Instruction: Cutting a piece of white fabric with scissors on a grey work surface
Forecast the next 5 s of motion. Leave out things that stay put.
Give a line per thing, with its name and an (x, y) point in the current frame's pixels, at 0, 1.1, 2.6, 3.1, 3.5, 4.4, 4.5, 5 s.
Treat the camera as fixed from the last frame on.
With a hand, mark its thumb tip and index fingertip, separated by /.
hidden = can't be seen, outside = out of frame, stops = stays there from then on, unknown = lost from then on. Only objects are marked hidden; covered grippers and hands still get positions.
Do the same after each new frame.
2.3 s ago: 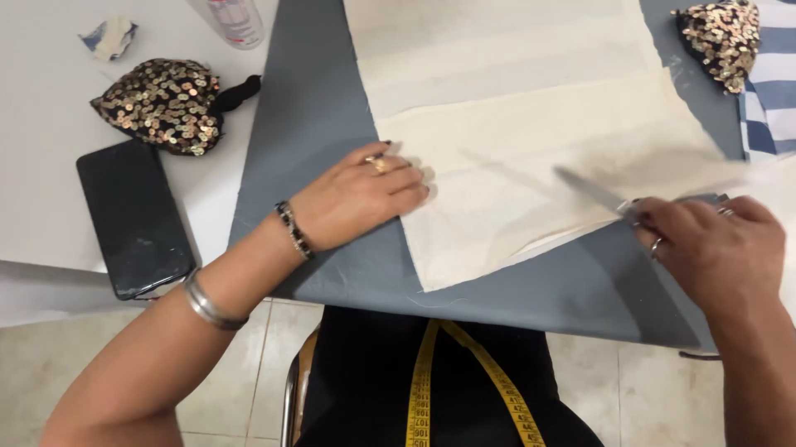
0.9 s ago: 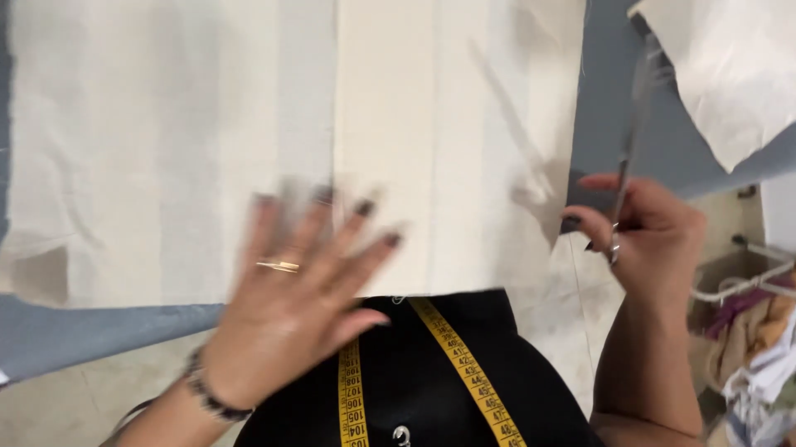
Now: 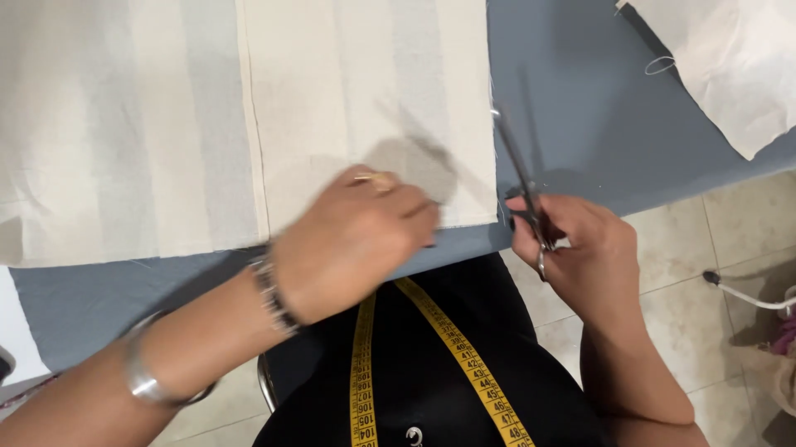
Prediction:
white striped fabric panel: (255, 124) (264, 136) (263, 143) (261, 134) (260, 130) (284, 131) (287, 132) (296, 134)
silver metal scissors: (526, 189) (525, 188) (518, 183) (525, 184) (511, 193) (593, 275) (598, 276) (592, 278)
left hand: (438, 238)/(433, 232) (465, 216)/(470, 223) (460, 205)/(457, 229) (459, 210)/(460, 230) (491, 235)/(463, 232) (488, 221)/(475, 236) (490, 221)/(475, 237) (506, 230)/(490, 232)
right hand: (528, 222)/(516, 206) (518, 233)/(516, 225) (520, 226)/(517, 221) (517, 231)/(512, 228) (499, 236)/(506, 240) (597, 300)/(629, 291) (602, 304)/(632, 292) (598, 307)/(627, 291)

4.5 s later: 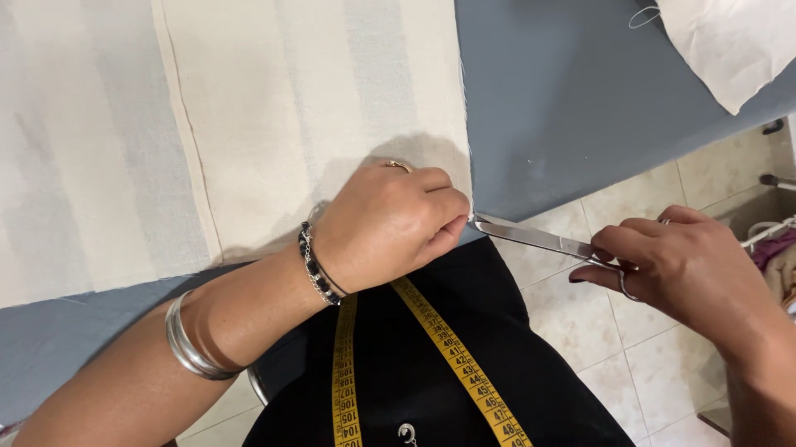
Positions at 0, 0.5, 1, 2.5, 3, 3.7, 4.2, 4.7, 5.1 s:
white striped fabric panel: (224, 130) (233, 132) (245, 132) (243, 134) (241, 135) (233, 139) (232, 142) stops
silver metal scissors: (575, 248) (568, 250) (568, 251) (575, 245) (577, 240) (581, 218) (581, 208) (581, 202) (575, 208)
left hand: (460, 208)/(446, 224) (477, 216)/(461, 218) (471, 207)/(457, 215) (464, 205)/(456, 224) (466, 204)/(456, 221) (465, 205)/(455, 219) (454, 201)/(448, 219) (450, 199)/(447, 213) (455, 202)/(449, 220)
right hand: (579, 276)/(608, 262) (575, 279)/(603, 260) (583, 274)/(618, 257) (586, 279)/(624, 259) (590, 264)/(627, 247) (607, 230)/(633, 210) (603, 216)/(636, 191) (609, 195)/(636, 180) (601, 232)/(623, 200)

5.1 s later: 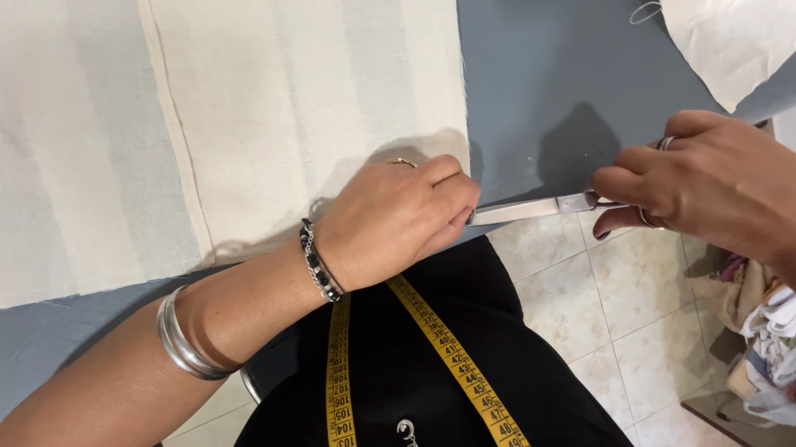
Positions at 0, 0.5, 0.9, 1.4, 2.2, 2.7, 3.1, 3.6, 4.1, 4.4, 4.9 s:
white striped fabric panel: (224, 134) (221, 133) (220, 139) (215, 146) (207, 155) (208, 160) (207, 159) (199, 149) (187, 144) (184, 129) (180, 118)
silver metal scissors: (575, 202) (573, 207) (572, 209) (581, 204) (580, 195) (577, 189) (577, 190) (565, 192) (554, 192) (552, 195) (545, 192)
left hand: (458, 196)/(452, 214) (468, 218)/(465, 208) (468, 217)/(454, 222) (447, 195)/(449, 212) (438, 194)/(458, 206) (426, 190)/(453, 203) (424, 184)/(449, 199) (439, 188)/(452, 200) (460, 196)/(455, 211) (396, 204)/(408, 226) (422, 191)/(421, 217)
right hand: (601, 226)/(622, 194) (597, 232)/(620, 200) (592, 235)/(611, 203) (601, 223)/(619, 195) (598, 215)/(621, 189) (593, 205)/(615, 179) (595, 198)/(613, 179) (586, 220)/(605, 192) (570, 215)/(596, 191) (569, 236)/(600, 197) (558, 216)/(589, 188)

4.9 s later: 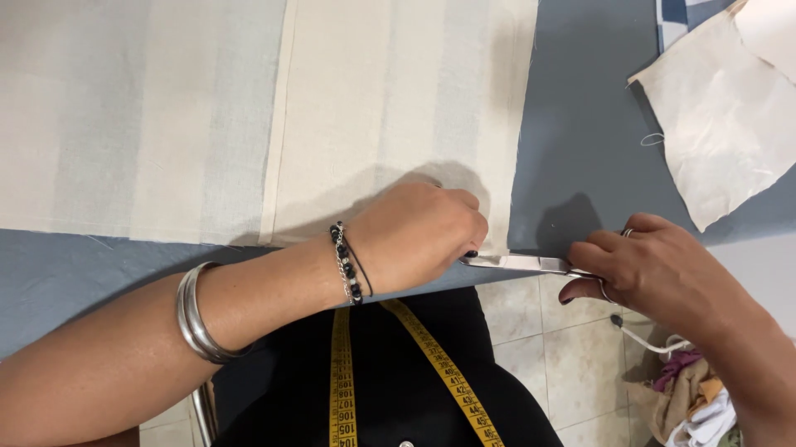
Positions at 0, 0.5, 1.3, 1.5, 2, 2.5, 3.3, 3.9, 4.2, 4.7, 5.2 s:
white striped fabric panel: (274, 119) (271, 120) (284, 145) (285, 141) (283, 139) (285, 140) (287, 143) (289, 150) (288, 147) (290, 145) (293, 143)
left hand: (459, 237)/(454, 259) (472, 242)/(453, 257) (455, 228)/(453, 252) (452, 227)/(452, 248) (468, 237)/(461, 250) (466, 230)/(457, 253) (479, 232)/(470, 251) (443, 278)/(419, 252) (412, 242)/(398, 261) (414, 230)/(419, 250) (417, 225)/(427, 247)
right hand: (561, 288)/(591, 269) (565, 298)/(600, 278) (556, 291)/(586, 268) (553, 276)/(584, 261) (569, 296)/(592, 267) (545, 280)/(573, 257) (543, 281)/(573, 266) (566, 300)/(589, 268) (567, 308)/(593, 276) (549, 291)/(583, 270) (540, 276)/(575, 258)

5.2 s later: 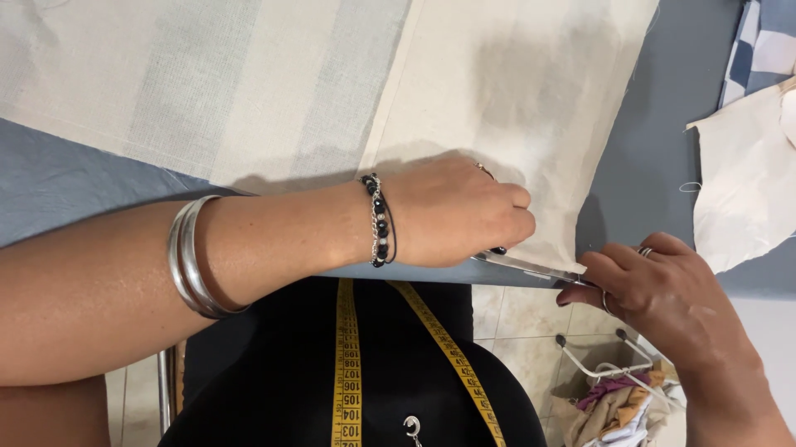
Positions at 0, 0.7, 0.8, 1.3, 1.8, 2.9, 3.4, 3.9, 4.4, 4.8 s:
silver metal scissors: (567, 277) (565, 276) (557, 276) (551, 276) (551, 277) (565, 271) (564, 272) (563, 271) (563, 270) (568, 274)
left hand: (474, 213)/(481, 239) (499, 226)/(495, 243) (505, 231)/(495, 244) (512, 239)/(514, 258) (411, 217)/(403, 250) (437, 213)/(433, 228) (443, 216)/(439, 237) (450, 218)/(449, 239) (454, 219)/(455, 240) (462, 244)/(460, 233)
right hand: (566, 290)/(604, 282) (552, 303)/(597, 280) (540, 300)/(596, 281) (540, 292)/(567, 269) (552, 311)/(599, 295) (577, 325)/(566, 290) (570, 309)/(563, 297) (563, 288)/(595, 283) (567, 281)/(615, 287) (580, 317)/(590, 299)

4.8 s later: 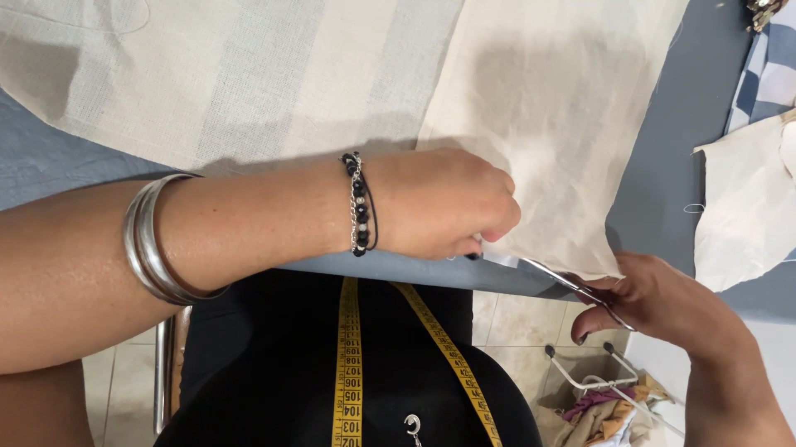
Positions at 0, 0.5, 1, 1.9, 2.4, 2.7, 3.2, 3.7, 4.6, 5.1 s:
silver metal scissors: (572, 284) (565, 281) (568, 286) (563, 286) (564, 280) (563, 280) (564, 279) (563, 275) (562, 274) (549, 266)
left hand: (474, 249)/(474, 238) (461, 229)/(475, 242) (465, 227)/(446, 228) (466, 228)/(446, 233) (468, 223)/(448, 229) (462, 220)/(447, 230) (462, 218)/(452, 230) (474, 223)/(452, 227) (476, 219)/(462, 231) (472, 220)/(469, 238)
right hand: (583, 327)/(593, 310) (568, 313)/(583, 297) (567, 325)/(576, 306) (562, 331)/(582, 313) (568, 324)/(578, 303) (563, 320)/(590, 308) (565, 304)/(593, 297) (562, 315)/(577, 286) (562, 317)/(581, 287) (547, 300)/(584, 288)

